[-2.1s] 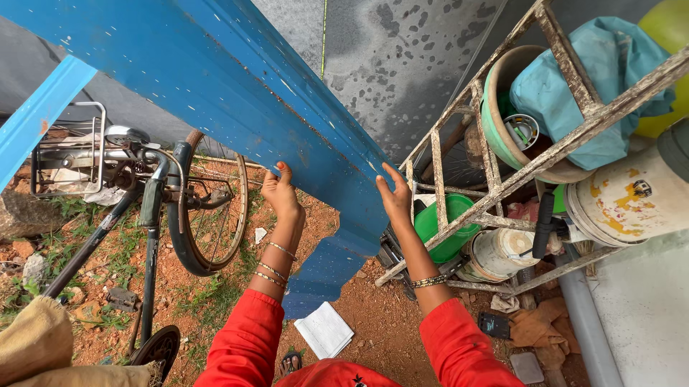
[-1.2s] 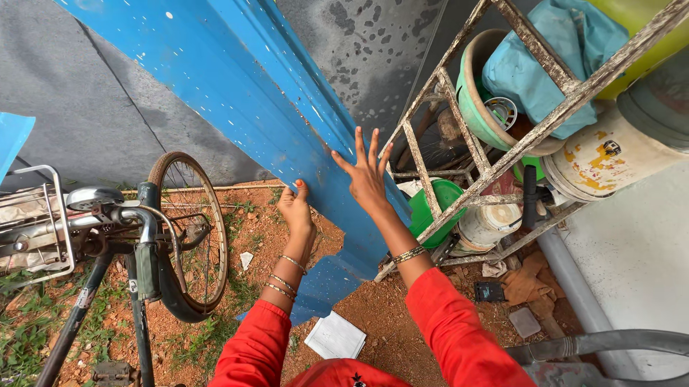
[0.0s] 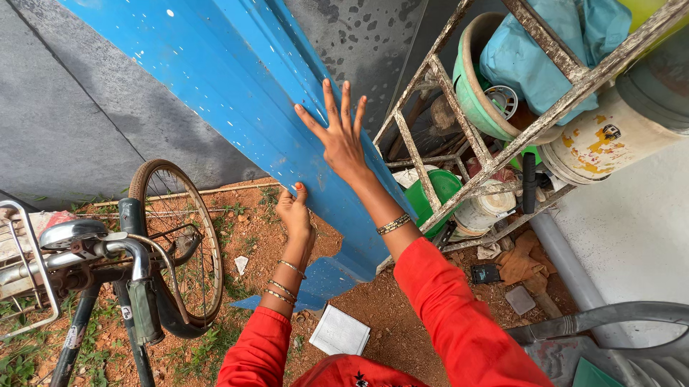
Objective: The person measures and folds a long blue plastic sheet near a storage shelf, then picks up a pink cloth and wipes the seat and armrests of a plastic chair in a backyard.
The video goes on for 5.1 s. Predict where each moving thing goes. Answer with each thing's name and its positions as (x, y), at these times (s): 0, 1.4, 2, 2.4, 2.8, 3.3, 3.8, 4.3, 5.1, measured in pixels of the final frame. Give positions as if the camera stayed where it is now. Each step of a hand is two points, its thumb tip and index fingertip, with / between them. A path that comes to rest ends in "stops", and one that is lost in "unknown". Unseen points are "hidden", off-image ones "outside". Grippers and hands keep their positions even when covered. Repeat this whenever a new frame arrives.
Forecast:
long blue corrugated sheet: (285, 118) (294, 120) (318, 130) (317, 123) (318, 114) (342, 88) (366, 81) (378, 41) (360, 54)
left hand: (299, 182)/(302, 194) (289, 171)/(293, 175) (316, 191)/(320, 195) (313, 188)/(317, 193) (320, 183)/(323, 188) (335, 156)/(336, 159) (349, 130)/(341, 144) (346, 112)/(339, 115) (330, 106)/(324, 108)
right hand: (337, 129)/(295, 105) (347, 156)/(360, 125) (351, 111)/(382, 75) (338, 127)/(374, 82) (342, 124)/(379, 77) (367, 96)/(402, 51) (393, 91)/(411, 61) (360, 85)/(362, 52) (332, 76)/(335, 76)

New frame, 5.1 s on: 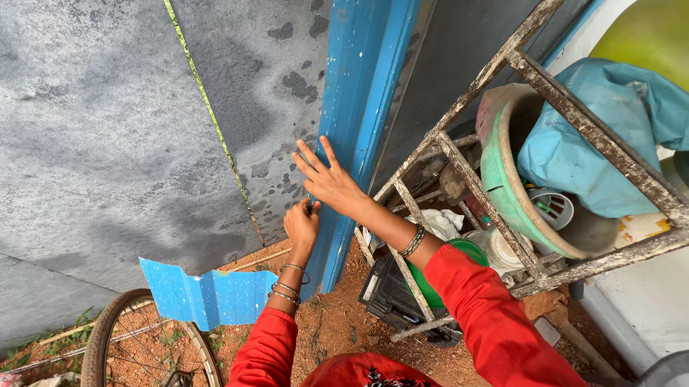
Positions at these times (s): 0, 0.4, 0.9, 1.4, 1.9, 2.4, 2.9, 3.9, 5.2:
long blue corrugated sheet: (347, 145) (355, 145) (333, 192) (336, 201) (351, 187) (364, 182) (366, 182) (288, 150) (313, 144)
left hand: (319, 201)/(311, 203) (323, 195)/(313, 200) (314, 239)/(296, 213) (297, 244)/(292, 237) (295, 234)/(292, 228) (316, 211)/(314, 205) (323, 206)/(322, 201) (354, 182)/(353, 181) (374, 174)/(377, 162)
right hand: (319, 184)/(323, 184) (318, 173)/(319, 173) (326, 162)/(326, 165) (343, 152)/(343, 153) (367, 137)/(368, 138) (398, 134)/(399, 132) (399, 141)/(401, 137) (371, 142)/(373, 133) (360, 140)/(363, 139)

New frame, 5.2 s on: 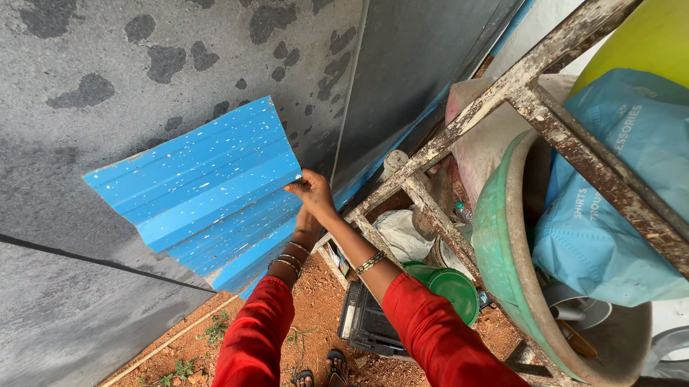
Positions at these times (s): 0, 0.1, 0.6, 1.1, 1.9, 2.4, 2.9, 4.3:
long blue corrugated sheet: (226, 199) (230, 197) (248, 185) (247, 186) (251, 188) (265, 175) (272, 183) (290, 161)
left hand: (317, 205)/(318, 189) (319, 210)/(323, 195) (319, 215)/(316, 210) (289, 229)/(284, 215) (198, 199)/(200, 201) (205, 193)/(208, 197) (213, 206)/(214, 207) (249, 177)/(252, 182)
right hand: (283, 188)/(288, 184) (288, 184)/(292, 179) (301, 173)/(302, 164) (300, 171)/(301, 162) (304, 173)/(307, 164) (320, 193)/(325, 198) (332, 187)/(341, 198) (348, 163)/(355, 166)

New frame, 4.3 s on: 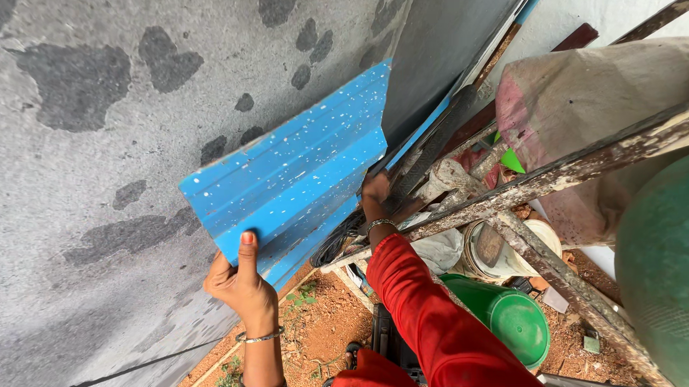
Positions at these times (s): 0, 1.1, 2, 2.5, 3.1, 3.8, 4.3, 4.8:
long blue corrugated sheet: (301, 183) (301, 207) (277, 268) (263, 284) (252, 292) (231, 311) (224, 321) (222, 329)
left hand: (248, 233)/(253, 239) (246, 246)/(248, 244) (234, 302)/(233, 297) (225, 310)/(226, 315) (225, 314)/(224, 315) (220, 323)/(224, 326) (216, 333)/(226, 327) (221, 338)/(223, 335)
right hand: (370, 172)/(378, 174) (349, 211)/(364, 189) (326, 242)/(330, 231) (306, 253)/(309, 249) (289, 262)/(289, 254) (264, 280)/(266, 273) (258, 290)/(260, 282) (254, 300)/(257, 292)

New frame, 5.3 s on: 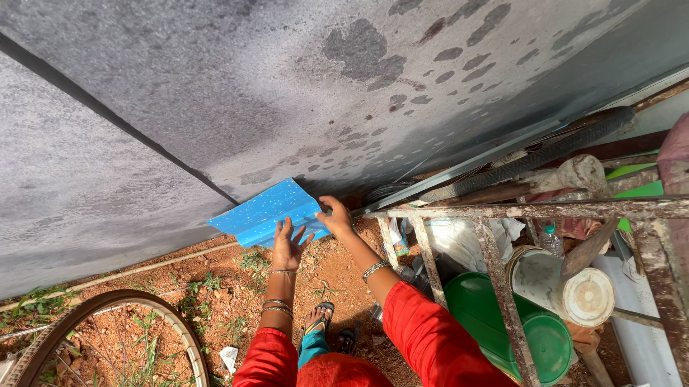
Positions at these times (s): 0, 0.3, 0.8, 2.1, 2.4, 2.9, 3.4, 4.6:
long blue corrugated sheet: (274, 217) (281, 226) (292, 263) (323, 297) (321, 298) (321, 284) (315, 273) (350, 223)
left hand: (288, 220)/(280, 220) (295, 223)/(285, 224) (303, 252)/(291, 251) (298, 337)/(309, 331) (303, 330)/(290, 325) (301, 308)/(281, 297) (294, 284)/(264, 283) (267, 241)/(244, 245)
right hand: (315, 214)/(320, 198) (325, 216)/(333, 196) (345, 240)/(351, 222) (324, 337)/(327, 316) (326, 329)/(328, 318) (337, 309)/(331, 299) (336, 290)/(331, 277) (408, 210)/(423, 205)

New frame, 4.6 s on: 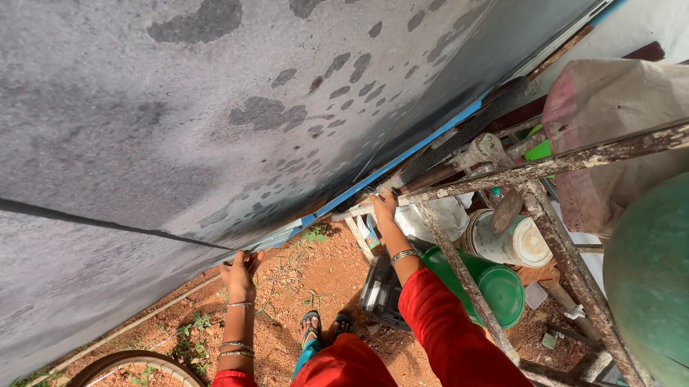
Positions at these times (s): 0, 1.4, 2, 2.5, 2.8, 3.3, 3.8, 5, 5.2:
long blue corrugated sheet: (318, 215) (345, 201) (338, 196) (332, 187) (351, 182) (396, 155) (430, 126) (456, 111) (457, 113)
left hand: (243, 252)/(223, 262) (215, 271)/(219, 269) (186, 293)/(190, 289) (134, 311)/(145, 316) (158, 297)/(165, 301) (227, 240)/(238, 242) (278, 204)/(287, 206) (341, 178)/(338, 172) (343, 175)/(341, 169)
right hand: (368, 190)/(380, 182) (386, 158)/(391, 162) (384, 160)/(389, 165) (389, 140)/(395, 149) (408, 129)/(411, 138) (470, 102)/(474, 110) (495, 84)/(495, 91) (497, 99)/(495, 104) (493, 100)/(501, 106)

